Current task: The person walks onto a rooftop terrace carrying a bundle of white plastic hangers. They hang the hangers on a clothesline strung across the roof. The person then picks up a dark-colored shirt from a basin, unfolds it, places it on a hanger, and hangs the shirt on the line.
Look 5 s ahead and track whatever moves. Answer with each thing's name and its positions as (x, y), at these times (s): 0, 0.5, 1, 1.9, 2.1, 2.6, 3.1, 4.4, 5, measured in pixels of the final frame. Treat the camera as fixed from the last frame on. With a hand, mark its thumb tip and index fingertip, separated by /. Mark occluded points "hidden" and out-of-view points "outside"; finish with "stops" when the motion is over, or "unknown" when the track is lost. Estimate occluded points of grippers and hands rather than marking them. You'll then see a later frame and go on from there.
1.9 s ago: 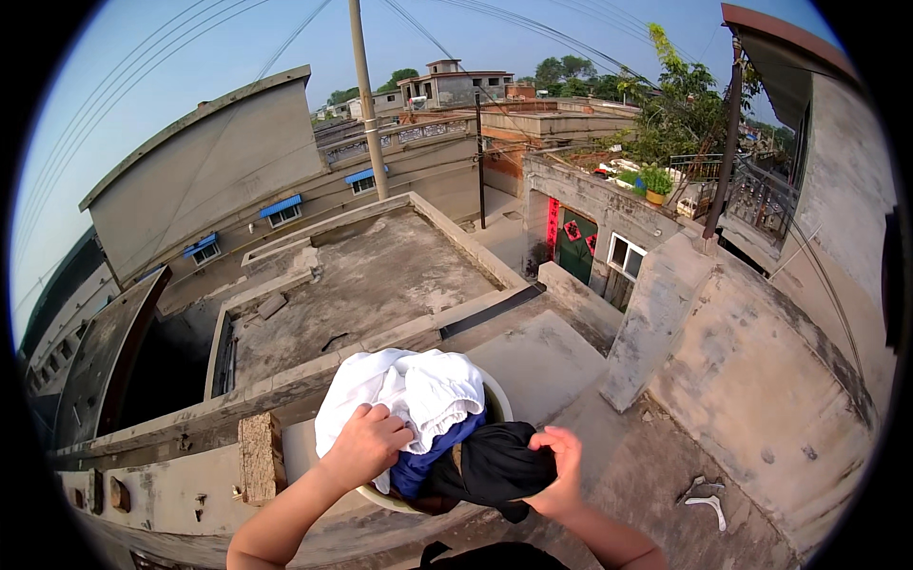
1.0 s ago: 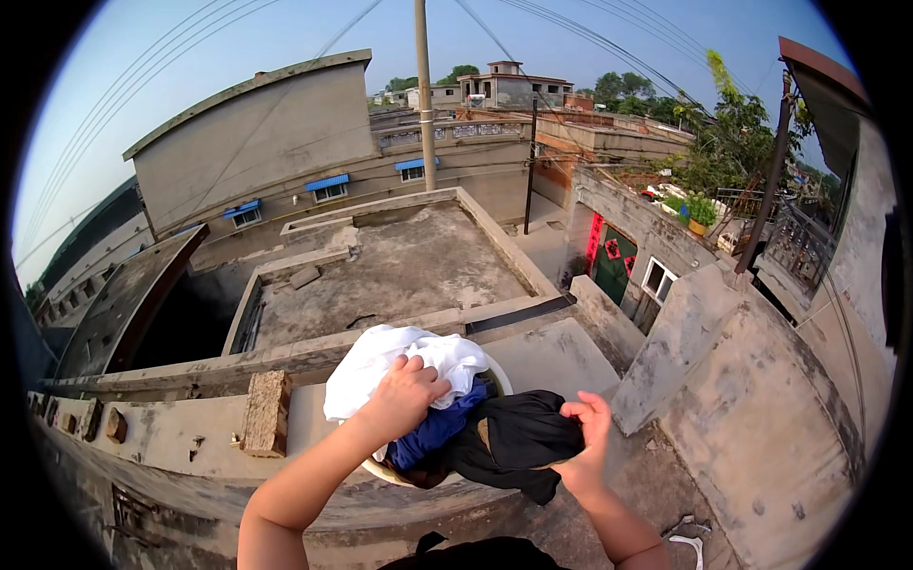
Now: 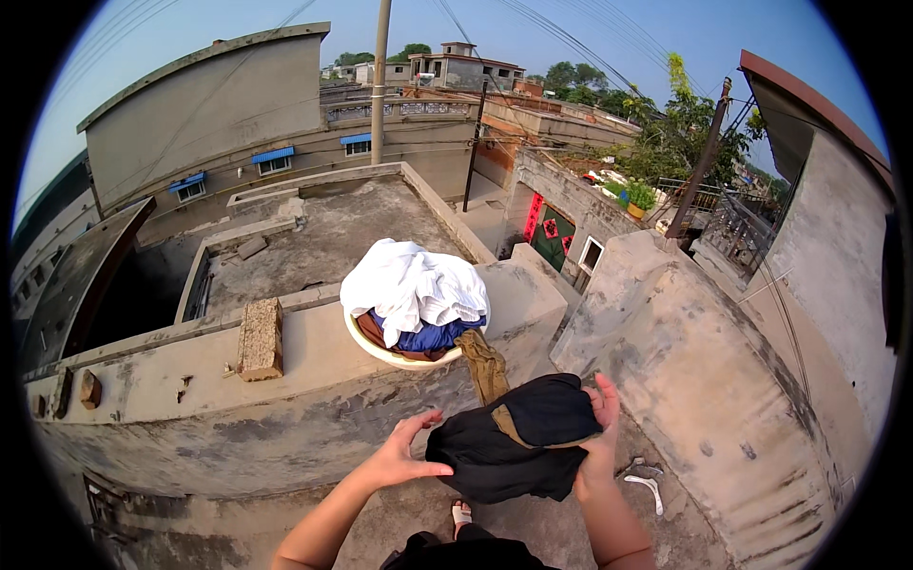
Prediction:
black shirt with tan collar: (514, 439) (429, 548) outside hidden hidden hidden hidden hidden hidden
left hand: (449, 470)/(438, 413) outside/(362, 536) outside unknown
right hand: (562, 428)/(600, 373) (489, 529)/(488, 468) outside unknown

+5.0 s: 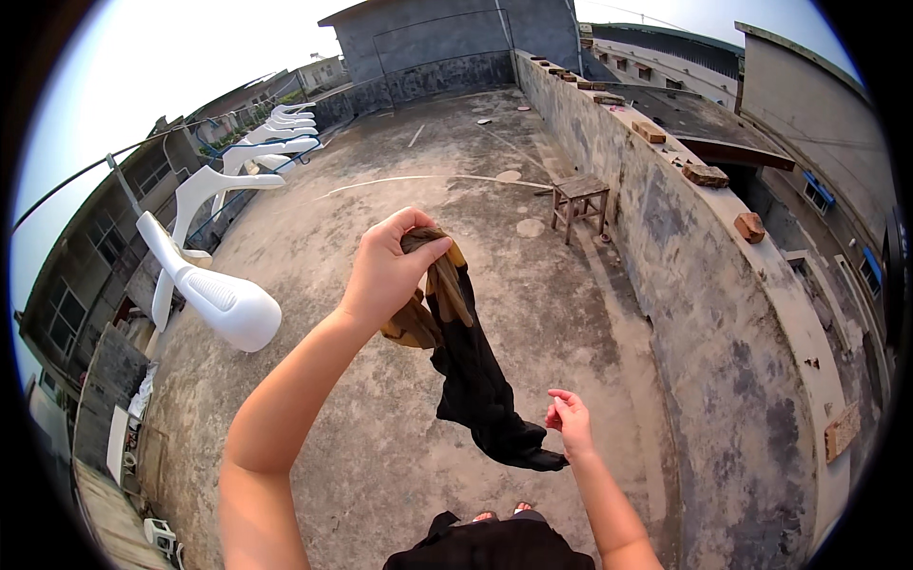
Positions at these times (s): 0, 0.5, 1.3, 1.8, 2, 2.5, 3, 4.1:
black shirt with tan collar: (465, 363) (467, 372) (459, 363) (476, 337) (503, 366) (463, 308) (520, 400) (494, 348)
left hand: (445, 243)/(434, 239) (450, 275)/(440, 275) (338, 311)/(331, 315) (381, 303)/(375, 310) (422, 350)/(413, 354) (360, 320)/(380, 317) (407, 375)/(414, 377) (372, 339)/(373, 341)
right hand: (554, 402)/(553, 389) (493, 387)/(505, 368) (545, 271)/(549, 268) (579, 254)/(582, 253) (580, 286)/(581, 294) (562, 181)/(544, 176) (685, 287)/(679, 290) (621, 308)/(623, 311)

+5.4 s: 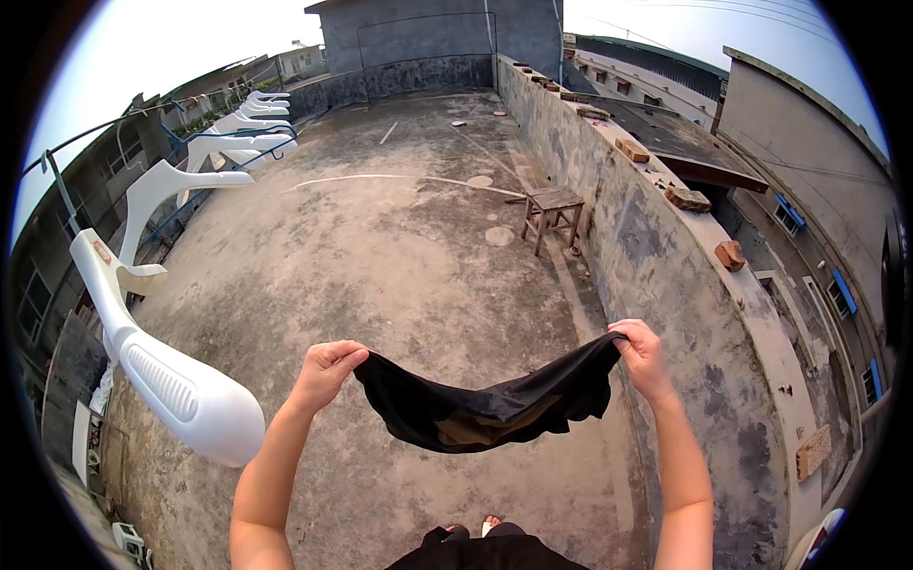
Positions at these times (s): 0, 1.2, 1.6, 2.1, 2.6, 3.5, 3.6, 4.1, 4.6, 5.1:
black shirt with tan collar: (485, 410) (465, 372) (427, 351) (464, 275) (462, 220) (419, 199) (414, 208) (411, 204) (410, 195) (417, 203)
left hand: (359, 357)/(363, 359) (306, 325)/(310, 325) (294, 333)/(297, 336) (327, 340)/(331, 346) (457, 262)/(450, 283) (382, 222)/(379, 219) (384, 214)/(378, 212) (403, 196)/(392, 197) (397, 250)/(388, 249) (405, 241)/(401, 252)
right hand: (615, 338)/(614, 339) (599, 278)/(595, 282) (527, 233)/(525, 241) (479, 144)/(476, 148) (441, 154)/(436, 159) (439, 173)/(439, 175) (438, 192)/(439, 195) (404, 201)/(403, 215) (398, 154)/(392, 159) (410, 163)/(404, 166)

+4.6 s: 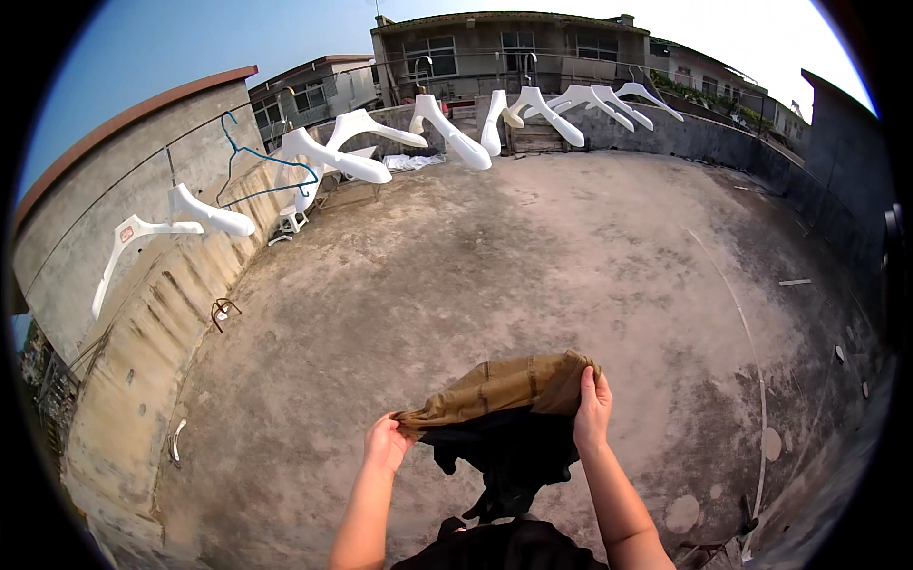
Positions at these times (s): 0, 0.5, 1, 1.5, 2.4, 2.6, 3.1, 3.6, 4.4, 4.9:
black shirt with tan collar: (502, 425) (508, 438) (484, 432) (436, 408) (420, 408) (413, 401) (391, 397) (411, 396) (421, 396) (441, 365)
white plastic hanger: (437, 121) (437, 121) (437, 121) (437, 121) (437, 121) (437, 121) (438, 132) (442, 155) (491, 344) (482, 351)
left hand: (396, 424)/(403, 412) (463, 432)/(447, 429) (424, 386)/(423, 384) (354, 360)/(354, 354) (350, 369)/(355, 367) (352, 361)/(357, 359) (330, 369)/(335, 368) (351, 373)/(359, 373) (390, 361)/(384, 360) (430, 348)/(421, 350)
right hand: (591, 371)/(580, 365) (553, 406)/(556, 395) (538, 437)/(551, 418) (512, 396)/(523, 363) (488, 392)/(502, 371) (479, 378)/(484, 359) (453, 144)/(450, 149) (439, 153)/(428, 163) (423, 374)/(425, 365) (414, 370)/(414, 369)

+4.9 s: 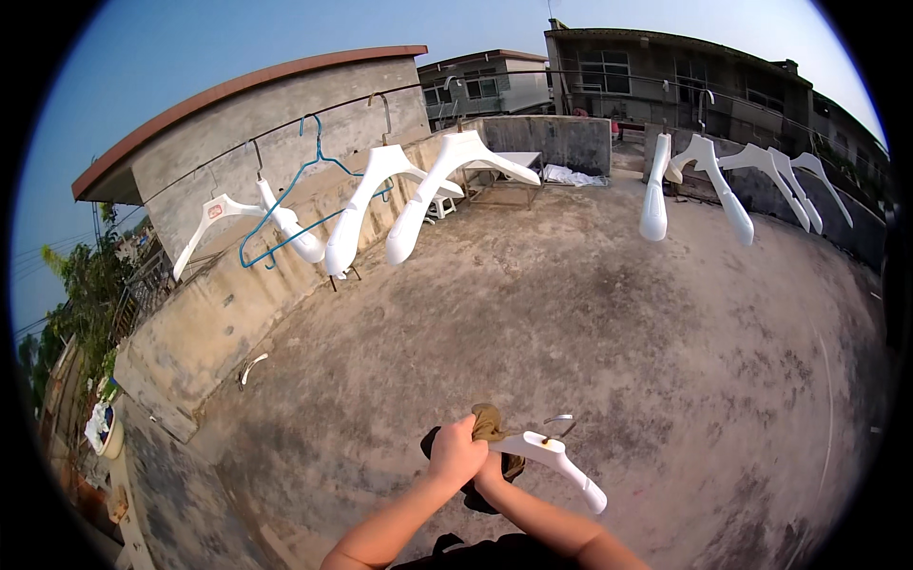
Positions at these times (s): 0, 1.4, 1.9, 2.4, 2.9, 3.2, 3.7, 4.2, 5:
black shirt with tan collar: (482, 459) (450, 460) (467, 469) (488, 459) (477, 454) (473, 441) (473, 419) (513, 431) (637, 489)
white plastic hanger: (542, 450) (516, 403) (471, 418) (491, 402) (487, 411) (505, 385) (558, 338) (566, 390) (692, 433)
left hand: (479, 437)/(470, 435) (413, 442)/(418, 410) (400, 460)/(393, 431) (415, 444)/(419, 417) (404, 448)/(408, 419) (406, 440)/(389, 395) (366, 401)/(363, 396) (388, 417)/(385, 412) (592, 457)/(596, 416)
right hand: (465, 438)/(467, 435) (498, 440)/(508, 431) (570, 420)/(558, 417) (551, 433)/(562, 404) (541, 428)/(562, 397) (561, 397)/(575, 375) (622, 360)/(639, 339) (618, 393)/(632, 379) (716, 437)/(733, 424)

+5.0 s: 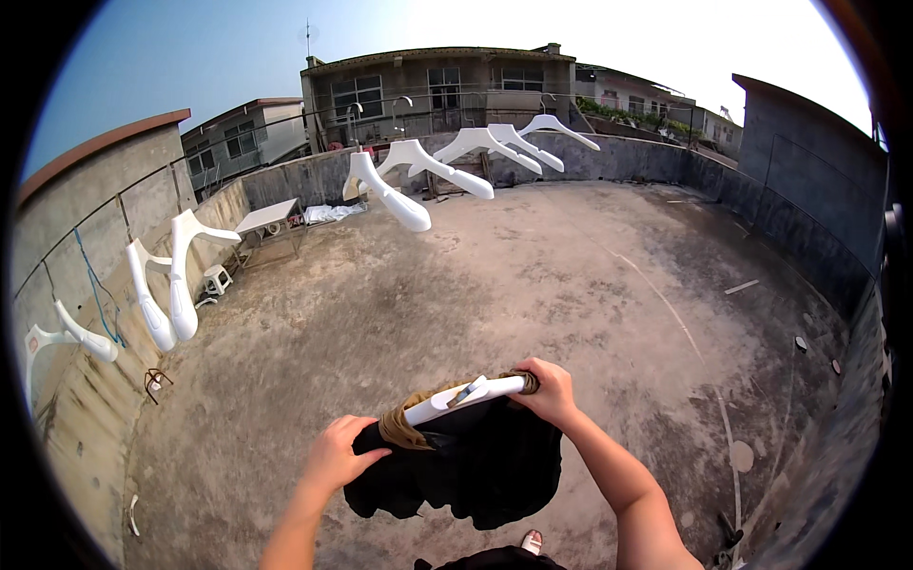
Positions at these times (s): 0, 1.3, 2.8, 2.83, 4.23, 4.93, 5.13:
black shirt with tan collar: (456, 463) (656, 268) (573, 168) (575, 168) (579, 198) (588, 205) (588, 205)
white plastic hanger: (459, 398) (645, 216) (579, 115) (580, 116) (582, 133) stops
left hand: (392, 455)/(375, 420) (620, 238)/(619, 231) (581, 143)/(576, 141) (582, 144)/(577, 143) (608, 258)/(605, 258) (641, 284)/(640, 288) (663, 308)/(669, 317)
right hand: (510, 389)/(520, 371) (711, 277)/(712, 278) (616, 208)/(611, 202) (613, 206)/(608, 202) (598, 233)/(592, 234) (618, 239)/(614, 242) (631, 263)/(618, 260)

